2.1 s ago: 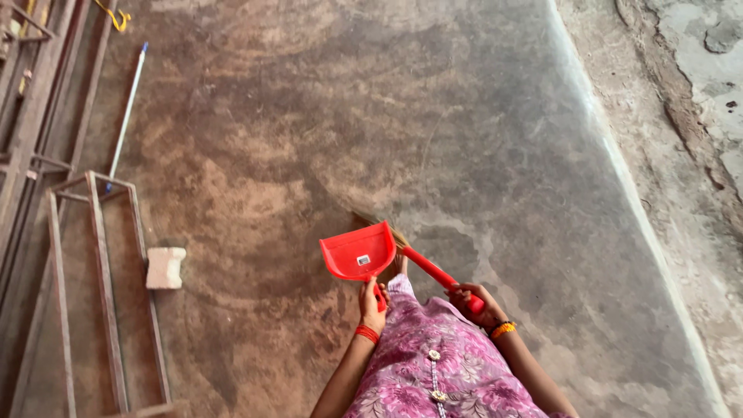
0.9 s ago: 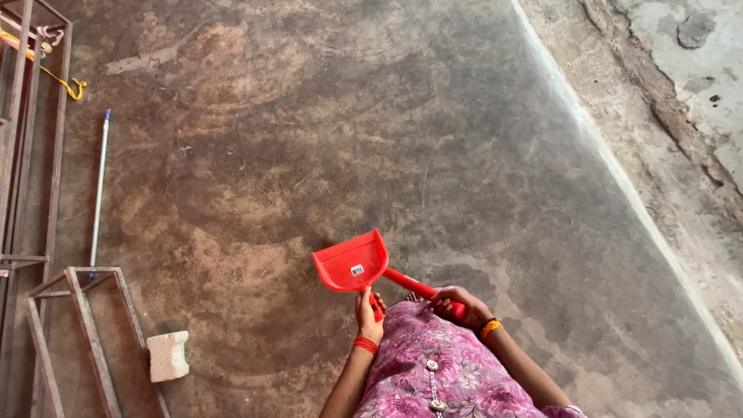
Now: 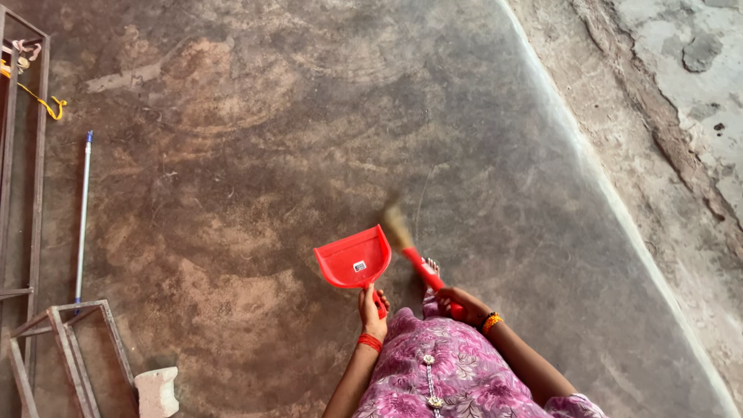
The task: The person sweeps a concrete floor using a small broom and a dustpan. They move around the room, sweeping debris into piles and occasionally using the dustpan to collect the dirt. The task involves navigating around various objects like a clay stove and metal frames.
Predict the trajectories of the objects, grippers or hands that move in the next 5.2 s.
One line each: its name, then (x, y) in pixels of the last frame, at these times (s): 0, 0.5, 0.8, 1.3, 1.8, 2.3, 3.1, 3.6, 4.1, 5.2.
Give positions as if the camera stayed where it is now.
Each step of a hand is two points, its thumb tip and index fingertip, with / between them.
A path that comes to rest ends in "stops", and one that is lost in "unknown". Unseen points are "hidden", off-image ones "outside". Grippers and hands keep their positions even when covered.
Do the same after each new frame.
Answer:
red plastic dustpan: (355, 260) (369, 228) (378, 213) (359, 189) (350, 128) (347, 112) (349, 67) (361, 39) (366, 32) outside
small grass broom with red handle: (416, 259) (443, 228) (519, 197) (431, 168) (440, 129) (448, 87) (459, 49) (415, 22) (448, 22) outside
left hand: (368, 279)/(372, 283) (384, 247)/(387, 251) (390, 234)/(392, 238) (372, 204)/(374, 207) (360, 146)/(361, 151) (355, 128)/(357, 133) (358, 81)/(360, 87) (371, 52)/(374, 60) (377, 44)/(379, 51) outside
right hand: (435, 292)/(439, 294) (468, 247)/(470, 251) (499, 218)/(499, 224) (450, 203)/(453, 205) (445, 151)/(446, 152) (437, 128)/(441, 132) (446, 71)/(449, 74) (428, 50)/(432, 51) (452, 38)/(456, 40) outside

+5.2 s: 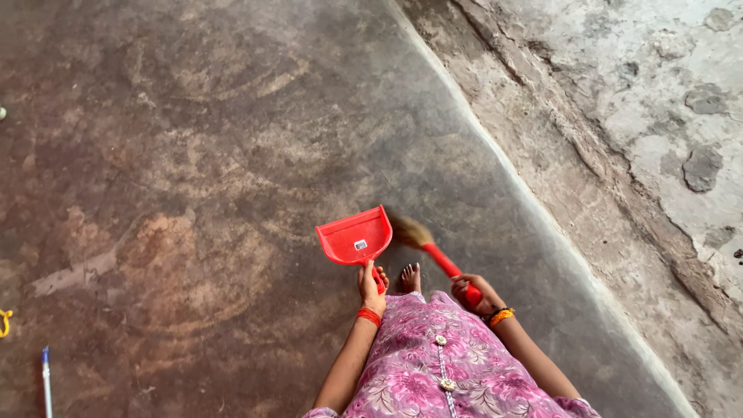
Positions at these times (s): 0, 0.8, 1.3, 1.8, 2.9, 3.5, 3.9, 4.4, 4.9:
red plastic dustpan: (356, 238) (341, 211) (353, 165) (358, 148) (318, 137) (289, 120) (273, 101) (261, 88) (257, 54)
small grass broom with red handle: (435, 253) (399, 194) (435, 144) (458, 101) (403, 78) (362, 81) (380, 43) (299, 79) outside
left hand: (369, 257)/(372, 260) (353, 227)/(358, 232) (365, 182)/(369, 186) (370, 164)/(373, 169) (334, 145)/(338, 148) (305, 130)/(310, 134) (287, 112)/(292, 117) (273, 96)/(279, 102) (269, 60)/(275, 66)
right hand: (451, 273)/(456, 276) (427, 225)/(434, 225) (445, 162)/(449, 164) (450, 136)/(456, 139) (407, 106)/(412, 108) (378, 96)/(382, 97) (368, 72)/(374, 74) (325, 83)/(325, 85) (345, 6)/(350, 9)

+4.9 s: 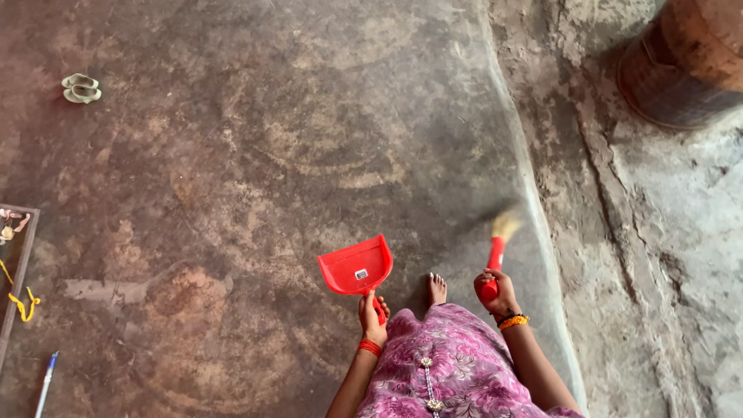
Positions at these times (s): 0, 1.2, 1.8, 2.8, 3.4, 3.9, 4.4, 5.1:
red plastic dustpan: (358, 268) (365, 213) (349, 148) (331, 129) (308, 135) (280, 101) (235, 89) (227, 82)
small grass broom with red handle: (497, 248) (491, 189) (392, 154) (385, 113) (421, 93) (369, 50) (317, 61) (289, 41)
left hand: (369, 287)/(373, 289) (379, 225)/(382, 228) (361, 160)/(363, 165) (341, 141)/(343, 147) (321, 143)/(324, 148) (293, 112)/(297, 118) (249, 100)/(254, 103) (233, 90)/(241, 94)
right hand: (483, 263)/(487, 269) (488, 202)/(491, 207) (427, 171)/(433, 174) (404, 145)/(412, 145) (420, 111)/(423, 115) (371, 80)/(375, 83) (334, 74)/(335, 75) (300, 72)/(303, 71)

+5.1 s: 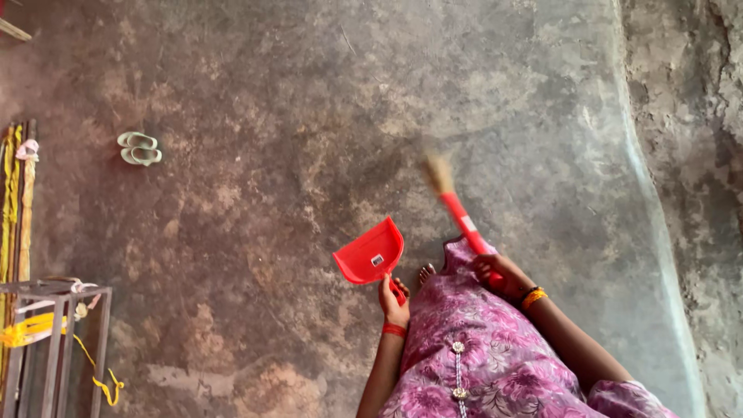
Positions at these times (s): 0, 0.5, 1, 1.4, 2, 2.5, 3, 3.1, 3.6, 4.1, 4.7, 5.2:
red plastic dustpan: (371, 254) (355, 236) (361, 164) (357, 156) (338, 85) (316, 65) (317, 59) (313, 55) (318, 6) outside outside outside
small grass broom with red handle: (455, 208) (493, 170) (437, 107) (432, 112) (417, 46) (435, 28) outside (367, 4) outside outside outside outside
left hand: (382, 270)/(388, 269) (368, 245)/(374, 247) (379, 180)/(384, 182) (376, 171)/(380, 174) (356, 103)/(359, 107) (332, 78)/(335, 83) (330, 72)/(334, 78) (328, 65)/(332, 71) (333, 18)/(336, 24) outside outside outside
right hand: (474, 255)/(480, 257) (488, 179)/(491, 185) (458, 142)/(463, 146) (459, 127)/(462, 130) (439, 80)/(445, 82) (441, 40)/(443, 44) (411, 38)/(418, 39) (403, 31)/(409, 31) outside outside outside outside

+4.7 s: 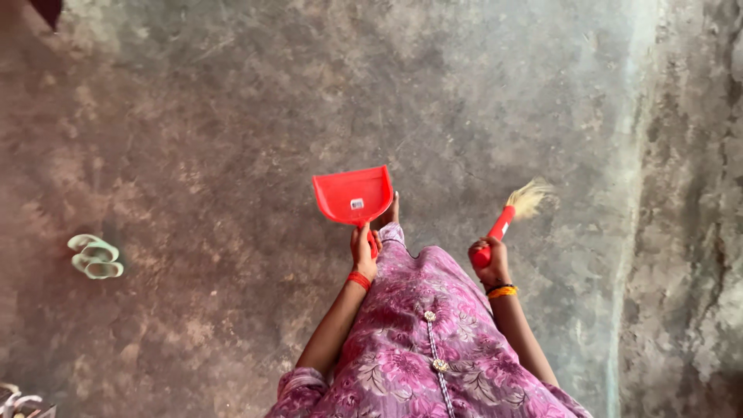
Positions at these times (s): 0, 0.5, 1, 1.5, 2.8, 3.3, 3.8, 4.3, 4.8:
red plastic dustpan: (354, 197) (339, 135) (330, 111) (318, 96) outside outside outside outside outside
small grass broom with red handle: (506, 217) (402, 134) (487, 136) (387, 62) outside outside outside outside outside
left hand: (365, 221)/(367, 222) (351, 161)/(354, 164) (342, 137)/(345, 141) (332, 115)/(334, 120) outside/(375, 3) outside outside outside outside
right hand: (482, 232)/(484, 236) (432, 186)/(431, 188) (466, 150)/(467, 152) (421, 107)/(424, 109) outside outside outside outside outside

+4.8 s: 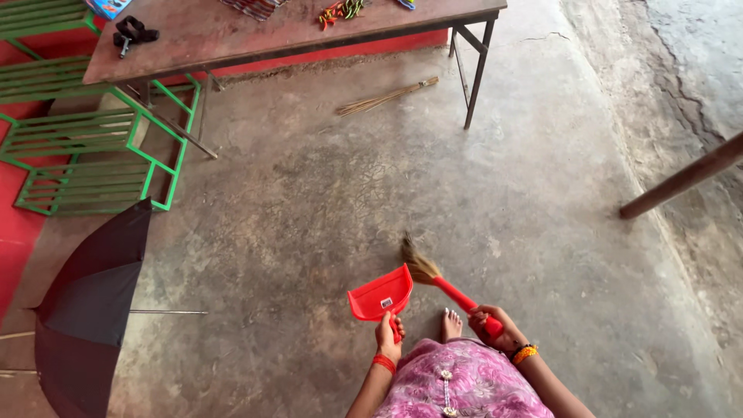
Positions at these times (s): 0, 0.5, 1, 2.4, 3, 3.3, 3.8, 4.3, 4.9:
red plastic dustpan: (382, 296) (410, 259) (434, 228) (505, 164) (517, 183) (511, 197) (516, 242) (540, 261) (534, 253)
small grass broom with red handle: (447, 288) (553, 258) (479, 236) (578, 236) (549, 219) (556, 283) (582, 359) (524, 346) (585, 360)
left hand: (387, 305)/(394, 311) (419, 268)/(424, 276) (440, 235)/(443, 242) (499, 170)/(499, 179) (513, 189)/(511, 199) (505, 203)/(503, 213) (508, 248)/(502, 255) (529, 266)/(522, 272) (525, 258)/(519, 267)
right hand: (471, 304)/(474, 309) (516, 273)/(518, 275) (499, 265)/(500, 268) (556, 238)/(553, 240) (537, 253)/(536, 257) (551, 303)/(545, 301) (531, 339)/(526, 345) (519, 379)/(514, 373) (532, 354)/(527, 355)

